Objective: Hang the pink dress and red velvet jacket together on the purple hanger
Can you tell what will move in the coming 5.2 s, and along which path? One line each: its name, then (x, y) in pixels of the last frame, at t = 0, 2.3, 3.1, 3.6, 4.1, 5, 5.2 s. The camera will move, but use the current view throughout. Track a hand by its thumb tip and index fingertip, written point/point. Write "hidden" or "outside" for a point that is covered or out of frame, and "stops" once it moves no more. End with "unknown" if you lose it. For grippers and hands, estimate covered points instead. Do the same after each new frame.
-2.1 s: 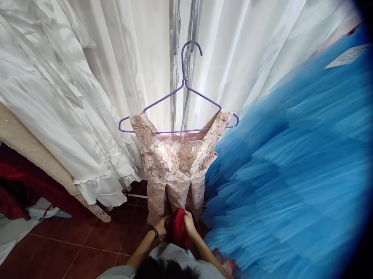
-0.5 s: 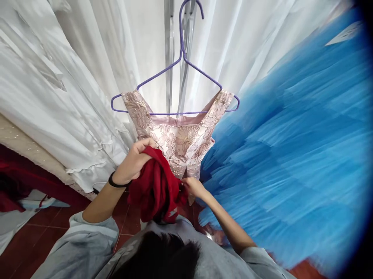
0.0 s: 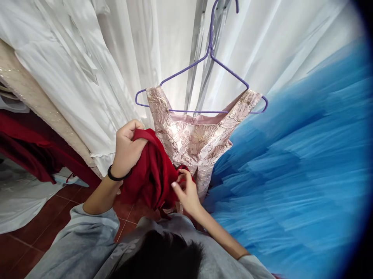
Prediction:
red velvet jacket: (150, 173) (157, 110) (156, 130) (160, 123) (162, 122) (207, 104) (190, 127)
purple hanger: (208, 70) (208, 70) (207, 66) (209, 66) (206, 65) (211, 53) (211, 53)
left hand: (148, 136)/(139, 138) (180, 71)/(172, 84) (159, 88)/(153, 96) (173, 80)/(170, 85) (172, 79)/(166, 80) (196, 84)/(186, 89) (206, 88)/(194, 93)

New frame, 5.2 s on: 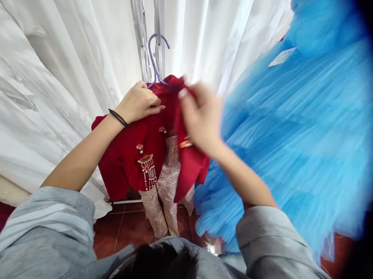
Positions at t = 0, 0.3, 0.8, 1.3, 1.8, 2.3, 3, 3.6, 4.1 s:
red velvet jacket: (154, 143) (166, 136) (169, 135) (161, 136) (160, 139) (165, 132) (162, 138) stops
left hand: (162, 107)/(153, 112) (161, 112)/(158, 111) (166, 104)/(160, 114) (155, 114)/(153, 118) (158, 107)/(157, 111) (169, 139)/(159, 129) (145, 139)/(148, 140) (97, 141)/(95, 143) (133, 154)/(128, 151)
right hand: (178, 104)/(175, 109) (147, 178)/(147, 170) (222, 126)/(218, 130) (172, 151)/(181, 136) (171, 135)/(171, 136) (179, 181)/(181, 179) (175, 179)/(181, 184) (144, 110)/(144, 113) (177, 132)/(184, 133)

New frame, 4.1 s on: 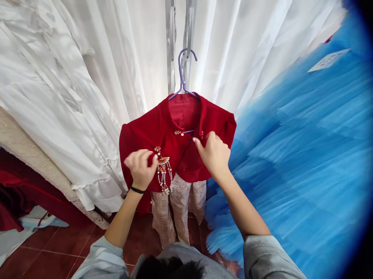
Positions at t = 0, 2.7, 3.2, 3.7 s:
pink floral dress: (179, 200) (179, 200) (174, 175) (178, 175)
red velvet jacket: (179, 143) hidden hidden (175, 246)
left hand: (153, 156)/(149, 152) (143, 176)/(147, 179) (151, 174)/(149, 174) (123, 129)/(117, 116)

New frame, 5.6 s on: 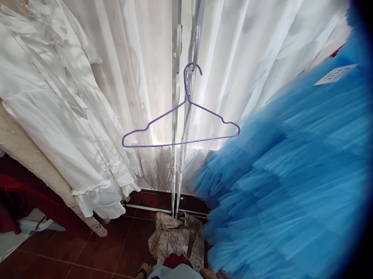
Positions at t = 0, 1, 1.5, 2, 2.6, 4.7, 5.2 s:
pink floral dress: hidden hidden (169, 215) (166, 188) (182, 179) (179, 178) (179, 178)
red velvet jacket: (177, 261) (177, 261) hidden hidden hidden (179, 242) (184, 226)

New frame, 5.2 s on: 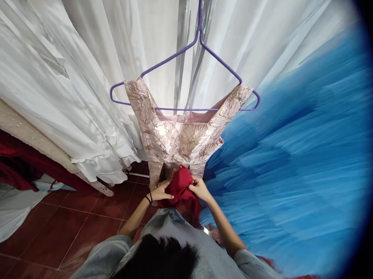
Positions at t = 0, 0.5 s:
red velvet jacket: (181, 192) (208, 176)
right hand: (186, 186)/(185, 184) (242, 159)/(243, 163)

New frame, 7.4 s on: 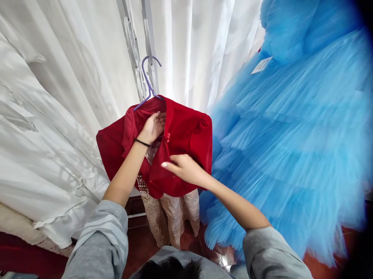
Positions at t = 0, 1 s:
red velvet jacket: (166, 147) (156, 144)
left hand: (159, 106)/(171, 120) (79, 133)/(88, 132)
right hand: (165, 158)/(168, 159) (145, 124)/(151, 127)

